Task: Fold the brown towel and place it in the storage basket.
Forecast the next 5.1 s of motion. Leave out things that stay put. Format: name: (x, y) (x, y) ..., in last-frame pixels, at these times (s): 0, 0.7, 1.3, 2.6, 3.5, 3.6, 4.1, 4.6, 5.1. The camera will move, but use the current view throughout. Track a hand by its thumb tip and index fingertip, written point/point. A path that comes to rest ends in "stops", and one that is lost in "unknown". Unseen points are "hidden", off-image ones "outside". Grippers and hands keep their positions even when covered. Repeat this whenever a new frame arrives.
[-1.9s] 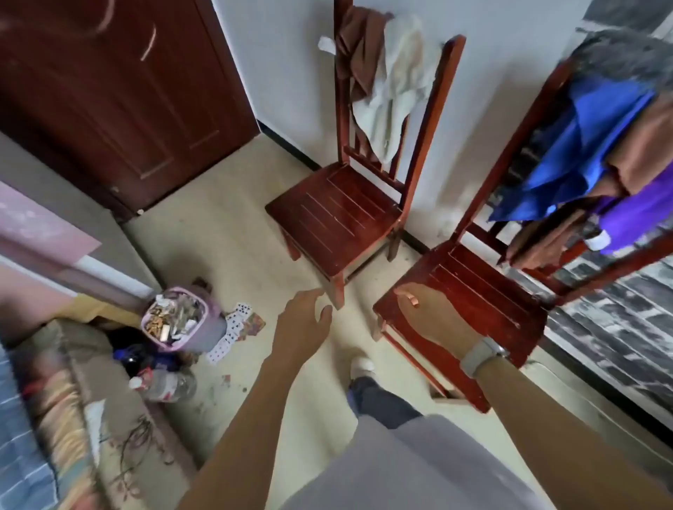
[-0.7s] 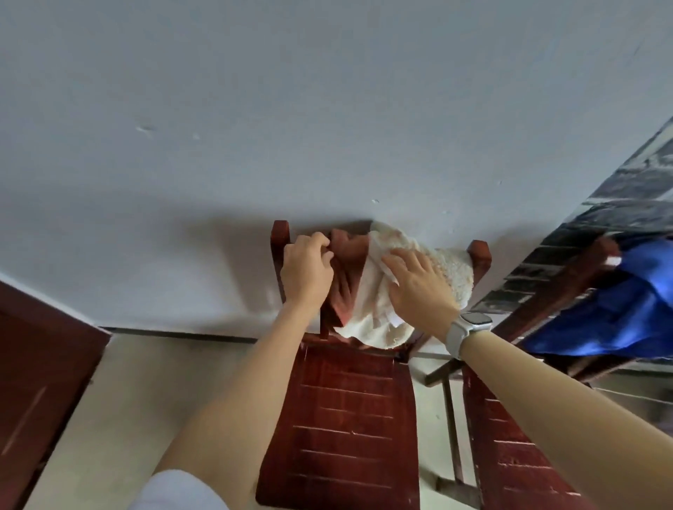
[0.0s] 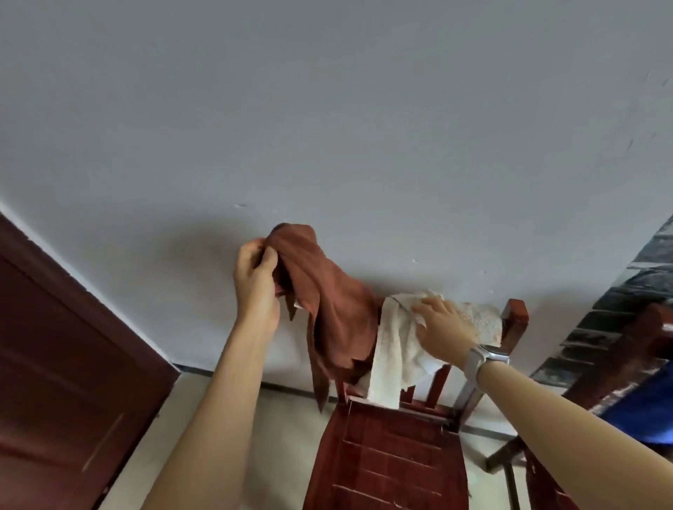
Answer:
brown towel: (331, 305) (327, 388) (447, 500) (423, 491) (515, 487) (514, 489) (470, 494) (428, 487) outside
left hand: (271, 247)/(273, 240) (247, 352)/(269, 363) (337, 414)/(338, 413) (374, 406)/(388, 403) (472, 451)/(468, 442) (471, 454)/(468, 445) (332, 465)/(339, 451) (313, 474)/(330, 458) (297, 468)/(317, 447)
right hand: (416, 319)/(410, 299) (346, 346)/(343, 341) (505, 477)/(497, 465) (447, 483)/(440, 478) (513, 449)/(498, 449) (507, 428)/(492, 434) (570, 472)/(561, 473) (552, 500)/(520, 476) outside

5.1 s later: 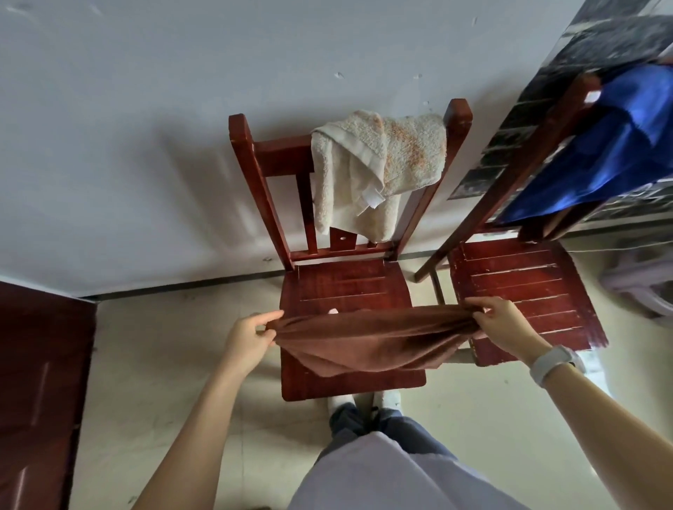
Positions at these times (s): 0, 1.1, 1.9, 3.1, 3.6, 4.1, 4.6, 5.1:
brown towel: (373, 339) (364, 334) (349, 320) (353, 322) (351, 329) (353, 335) (353, 338) (356, 331)
left hand: (267, 337)/(281, 313) (273, 292)/(272, 290) (294, 279)/(281, 270) (298, 369)/(292, 364) (305, 401)/(307, 399) (300, 408)/(301, 409) (297, 411)/(297, 410) (294, 373)/(291, 371)
right hand: (478, 313)/(464, 302) (449, 281)/(445, 277) (397, 264)/(403, 259) (420, 357)/(419, 358) (417, 395)/(414, 394) (429, 387)/(425, 392) (431, 391)/(432, 388) (428, 350)/(426, 353)

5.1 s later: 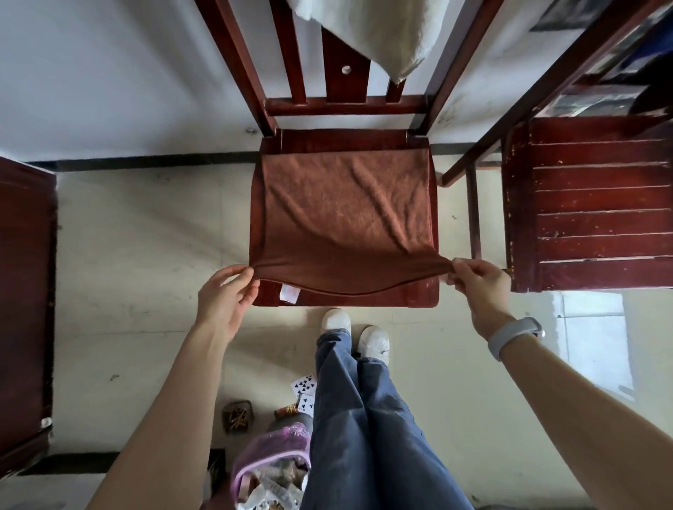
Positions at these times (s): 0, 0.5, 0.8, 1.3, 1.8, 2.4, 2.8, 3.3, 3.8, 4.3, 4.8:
brown towel: (349, 221) (364, 101) (376, 96) (367, 104) (374, 136) (344, 202) (345, 195) (349, 216) (350, 225) (343, 222) (343, 222)
left hand: (252, 271)/(246, 268) (115, 32)/(97, 19) (122, 52)/(111, 27) (145, 72)/(144, 52) (132, 122)/(119, 102) (237, 131)/(235, 126) (251, 128)/(253, 125) (264, 244)/(258, 236) (271, 267)/(264, 263) (278, 227)/(265, 212) (314, 215)/(305, 190)
right hand: (454, 260)/(451, 264) (608, 12)/(635, 13) outside (632, 5)/(613, 2) (671, 71)/(666, 62) (466, 122)/(461, 123) (450, 136)/(440, 130) (442, 240)/(440, 231) (437, 264)/(439, 262) (402, 234)/(405, 221) (365, 214)/(363, 191)

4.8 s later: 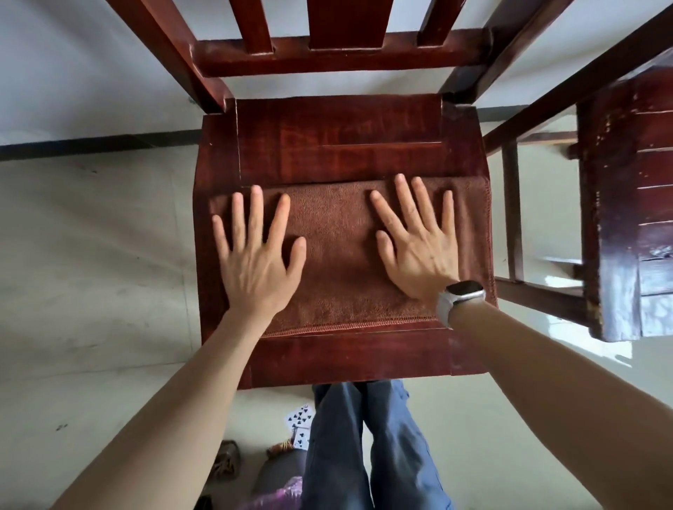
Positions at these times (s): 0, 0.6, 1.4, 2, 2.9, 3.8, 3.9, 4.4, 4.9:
brown towel: (342, 256) (359, 253) (350, 258) (274, 256) (256, 271) (284, 257) (289, 257) (369, 237) (375, 244)
left hand: (299, 240)/(282, 198) (321, 292)/(302, 252) (282, 282)/(279, 264) (206, 327)/(224, 315) (237, 313)/(232, 313) (257, 305)/(249, 273) (258, 282)/(254, 248) (293, 235)/(278, 209) (316, 207)/(315, 209)
right hand: (380, 233)/(376, 195) (489, 242)/(489, 243) (436, 230)/(440, 228) (228, 256)/(218, 258) (235, 192)/(238, 171) (343, 296)/(360, 277) (333, 310)/(352, 308) (451, 224)/(471, 222) (422, 254)/(424, 255)

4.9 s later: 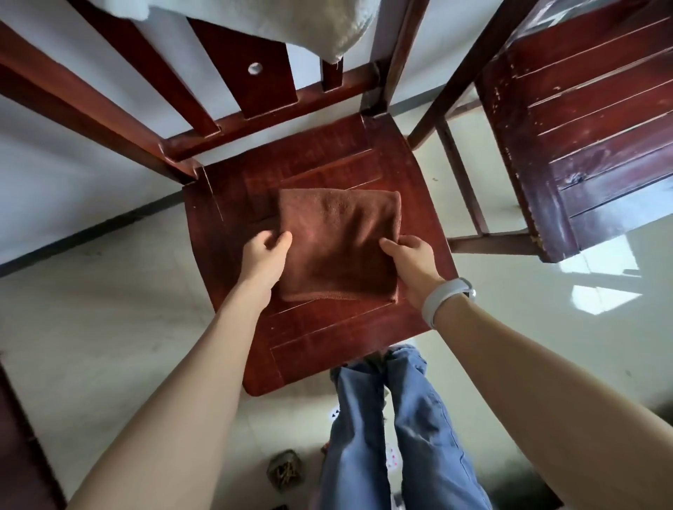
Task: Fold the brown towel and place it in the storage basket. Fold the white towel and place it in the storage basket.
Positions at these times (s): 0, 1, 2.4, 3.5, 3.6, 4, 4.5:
brown towel: (340, 244) outside outside outside outside stops
left hand: (288, 230)/(288, 231) outside outside outside outside outside outside
right hand: (380, 240)/(382, 239) outside outside outside outside outside outside

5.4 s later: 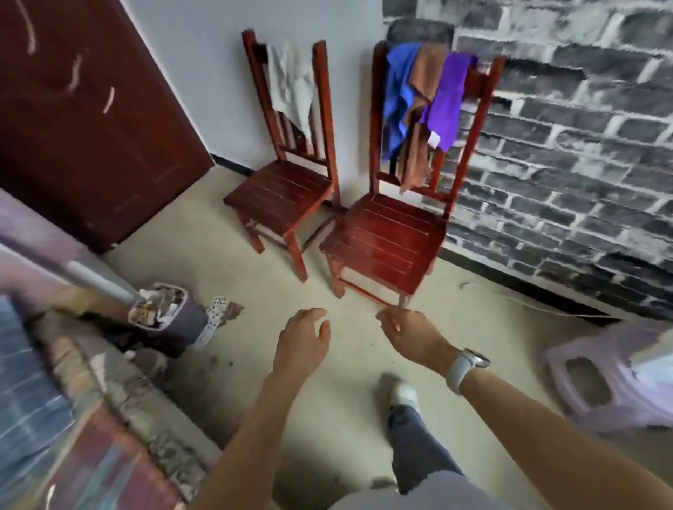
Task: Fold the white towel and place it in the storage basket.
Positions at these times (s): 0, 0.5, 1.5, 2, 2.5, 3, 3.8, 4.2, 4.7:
white towel with orange stains: (291, 84) (291, 84) (305, 73) (294, 86) (272, 136) (276, 130) (244, 92) (246, 98) (256, 81)
left hand: (324, 321)/(323, 311) (258, 191)/(259, 190) (286, 50)/(286, 40) (264, 83)/(268, 84) (236, 68)/(239, 78) (256, 91)/(260, 99) (241, 38)/(248, 42) (227, 28)/(232, 37) (239, 53)/(246, 50)
right hand: (385, 315)/(376, 317) (298, 184)/(294, 193) (306, 54)/(316, 60) (290, 87)/(295, 84) (257, 95)/(274, 90) (270, 86)/(273, 86) (273, 109)/(281, 111) (258, 91)/(254, 91) (246, 25)/(246, 33)

